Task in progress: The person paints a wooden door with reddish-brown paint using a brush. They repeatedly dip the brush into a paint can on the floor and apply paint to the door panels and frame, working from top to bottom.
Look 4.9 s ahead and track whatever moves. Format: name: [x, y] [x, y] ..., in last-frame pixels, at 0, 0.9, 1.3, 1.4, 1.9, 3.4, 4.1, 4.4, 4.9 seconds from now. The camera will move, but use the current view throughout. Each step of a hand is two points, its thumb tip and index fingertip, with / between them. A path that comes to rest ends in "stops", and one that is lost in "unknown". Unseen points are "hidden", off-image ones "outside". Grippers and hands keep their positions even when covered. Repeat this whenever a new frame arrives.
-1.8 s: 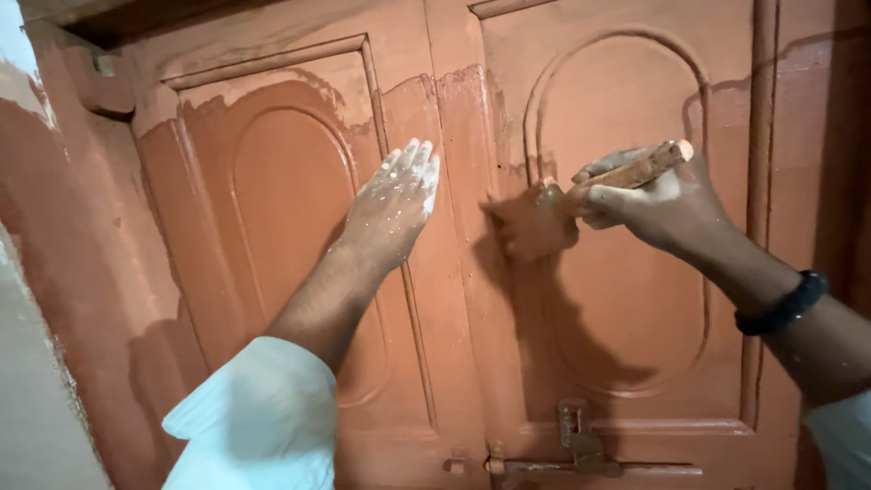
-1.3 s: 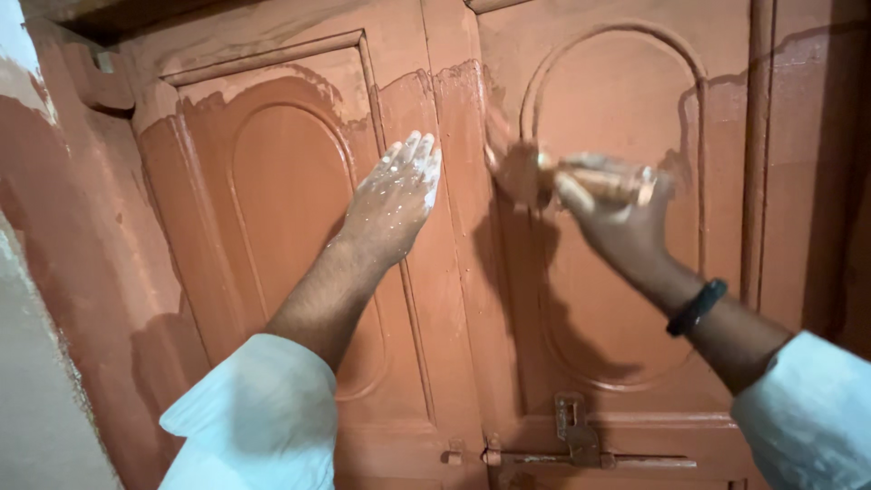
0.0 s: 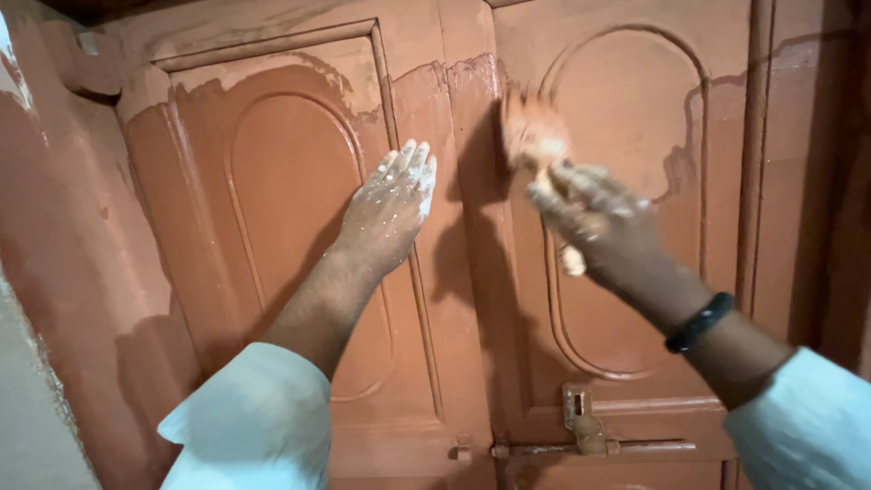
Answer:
wooden-handled paintbrush: [543, 173] [573, 172] [550, 287] [549, 314] [499, 225] [411, 79] [363, 55] [418, 80] [397, 96]
left hand: [406, 206]/[427, 158] [413, 202]/[438, 151] [408, 205]/[424, 162] [409, 208]/[424, 166] [395, 220]/[413, 174] [341, 177]/[353, 125] [309, 143]/[315, 91] [298, 136]/[302, 85] [294, 144]/[302, 91]
right hand: [560, 223]/[530, 191] [576, 201]/[579, 185] [567, 308]/[554, 298] [568, 331]/[548, 315] [522, 265]/[497, 247] [431, 110]/[419, 89] [366, 67]/[364, 54] [414, 59]/[418, 62] [398, 86]/[397, 86]

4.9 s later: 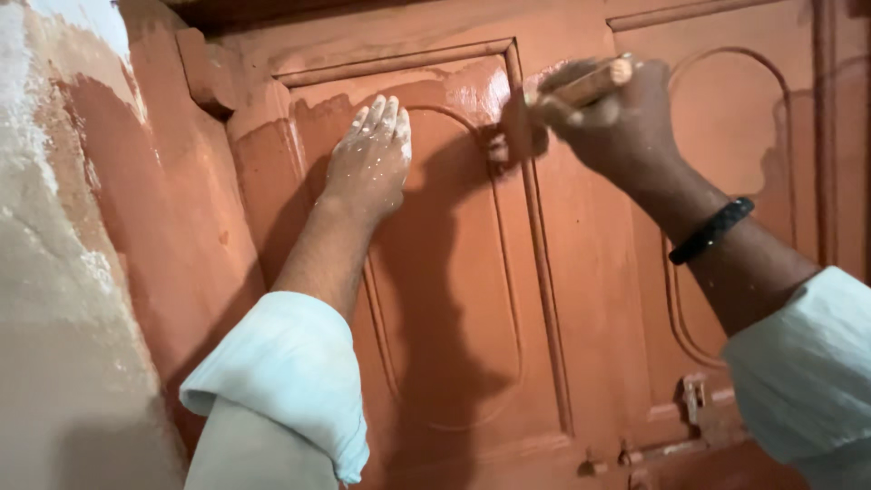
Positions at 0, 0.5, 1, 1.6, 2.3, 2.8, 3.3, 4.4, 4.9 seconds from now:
wooden-handled paintbrush: [544, 106] [555, 78] [405, 97] [461, 89] [446, 309] outside outside outside outside
left hand: [387, 164]/[400, 111] [419, 168]/[433, 115] [395, 210]/[408, 153] [355, 211]/[368, 163] [390, 395]/[351, 324] outside outside outside outside
right hand: [550, 96]/[544, 97] [564, 71]/[554, 78] [428, 114]/[418, 98] [448, 110]/[442, 98] [490, 345]/[478, 334] outside outside outside outside

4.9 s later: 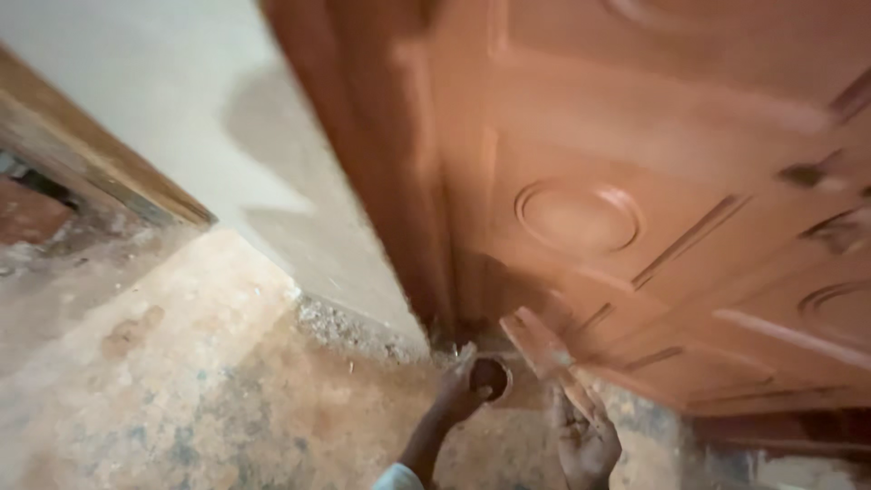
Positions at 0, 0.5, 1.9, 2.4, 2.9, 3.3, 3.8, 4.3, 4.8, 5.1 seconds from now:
wooden-handled paintbrush: [561, 370] [627, 212] outside outside outside outside outside outside outside outside
left hand: [492, 386]/[474, 337] [425, 218]/[419, 164] outside outside outside outside outside outside outside outside
right hand: [599, 401]/[585, 377] [676, 255]/[668, 261] outside outside outside outside outside outside outside outside

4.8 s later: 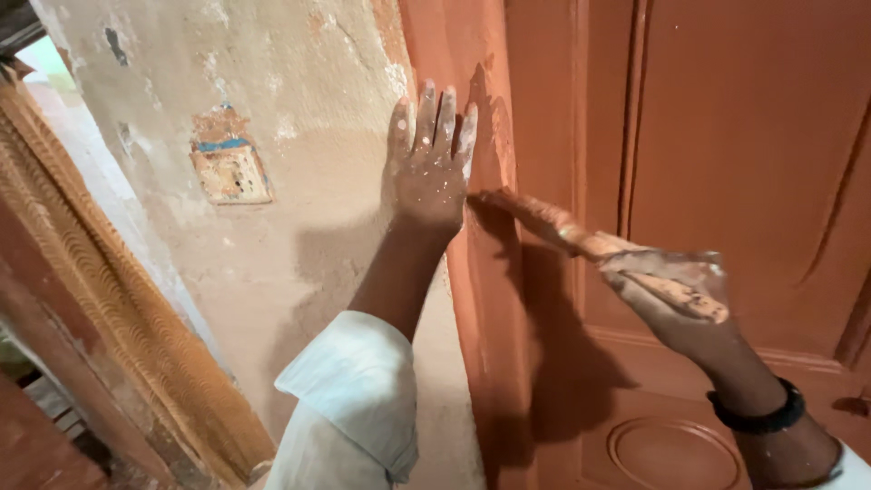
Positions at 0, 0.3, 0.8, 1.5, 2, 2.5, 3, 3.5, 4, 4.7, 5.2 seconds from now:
wooden-handled paintbrush: [585, 242] [598, 195] [601, 210] [586, 218] [638, 207] [604, 233] [589, 272] [578, 263] [589, 218] [558, 390] [535, 349]
left hand: [453, 168]/[469, 103] [461, 169]/[477, 103] [467, 170]/[482, 109] [454, 172]/[476, 112] [452, 172]/[465, 112] [436, 184]/[459, 116] [436, 191]/[453, 117] [442, 217]/[449, 119] [442, 221]/[442, 122] [464, 332]/[449, 260] [445, 369]/[434, 310]
right hand: [616, 268]/[613, 259] [606, 240]/[603, 232] [644, 241]/[644, 231] [611, 248]/[611, 241] [678, 236]/[675, 227] [621, 265]/[622, 256] [611, 301]/[608, 299] [603, 289]/[600, 288] [617, 258]/[610, 255] [598, 391]/[593, 382] [567, 365]/[558, 366]

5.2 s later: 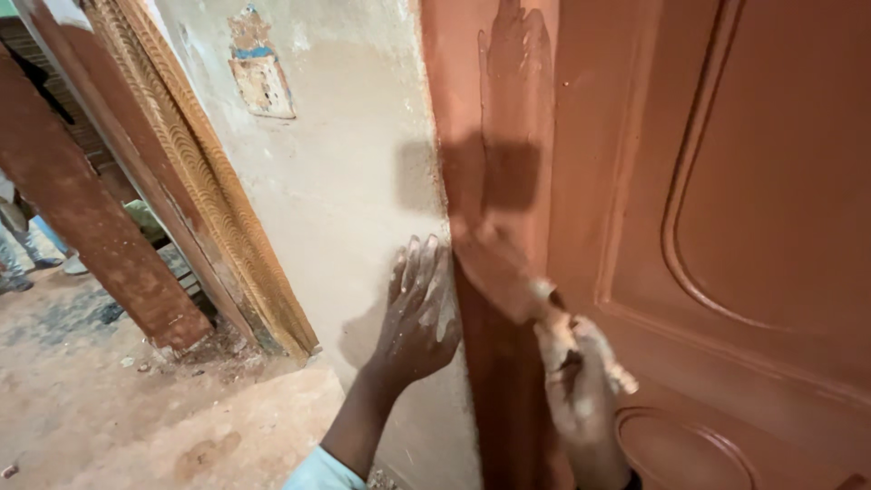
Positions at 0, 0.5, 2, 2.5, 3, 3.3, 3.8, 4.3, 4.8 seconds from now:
wooden-handled paintbrush: [550, 313] [581, 416] [543, 441] [536, 344] [532, 435] [537, 411] [528, 391] [525, 428] [536, 389]
left hand: [445, 312]/[441, 253] [464, 328]/[458, 269] [477, 399]/[444, 339] [470, 405]/[443, 346] [465, 411]/[441, 361] [474, 409]/[455, 365] [484, 407]/[450, 352] [478, 415]/[449, 356] [476, 411]/[445, 360]
right hand: [580, 336]/[569, 336] [602, 413]/[593, 409] [560, 429]/[556, 421] [570, 374]/[565, 364] [549, 429]/[550, 420] [554, 415]/[552, 405] [562, 384]/[557, 374] [541, 424]/[536, 417] [566, 392]/[559, 385]

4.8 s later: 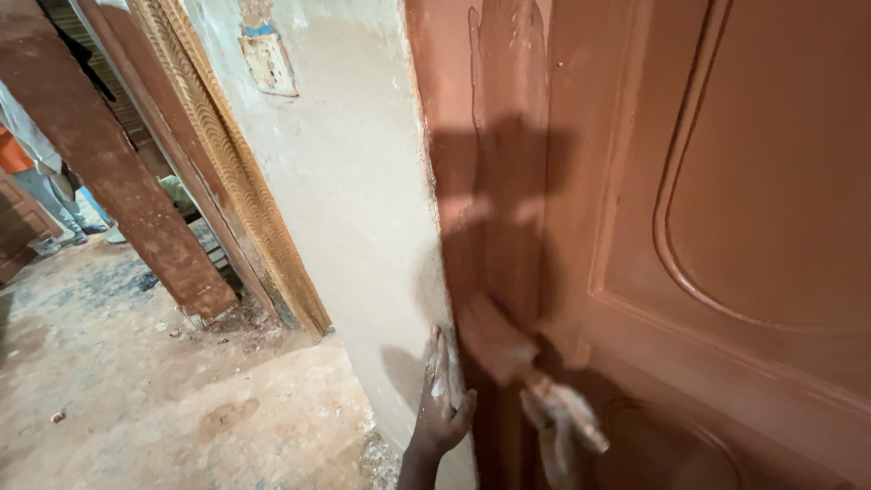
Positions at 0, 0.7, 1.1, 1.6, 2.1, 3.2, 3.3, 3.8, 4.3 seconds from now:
wooden-handled paintbrush: [531, 374] [530, 277] [513, 290] [526, 290] [517, 242] [548, 187] [530, 220] [540, 304] [527, 208]
left hand: [469, 392]/[442, 340] [444, 350]/[428, 292] [440, 339]/[425, 283] [448, 326]/[430, 271] [448, 311]/[423, 247] [465, 285]/[421, 223] [468, 284]/[421, 223] [472, 300]/[426, 233] [460, 316]/[427, 243]
right hand: [561, 380]/[555, 372] [569, 306]/[560, 299] [545, 308]/[541, 300] [541, 296]/[539, 288] [550, 257]/[538, 250] [584, 223]/[574, 212] [563, 246]/[553, 233] [558, 309]/[549, 298] [542, 241]/[537, 232]

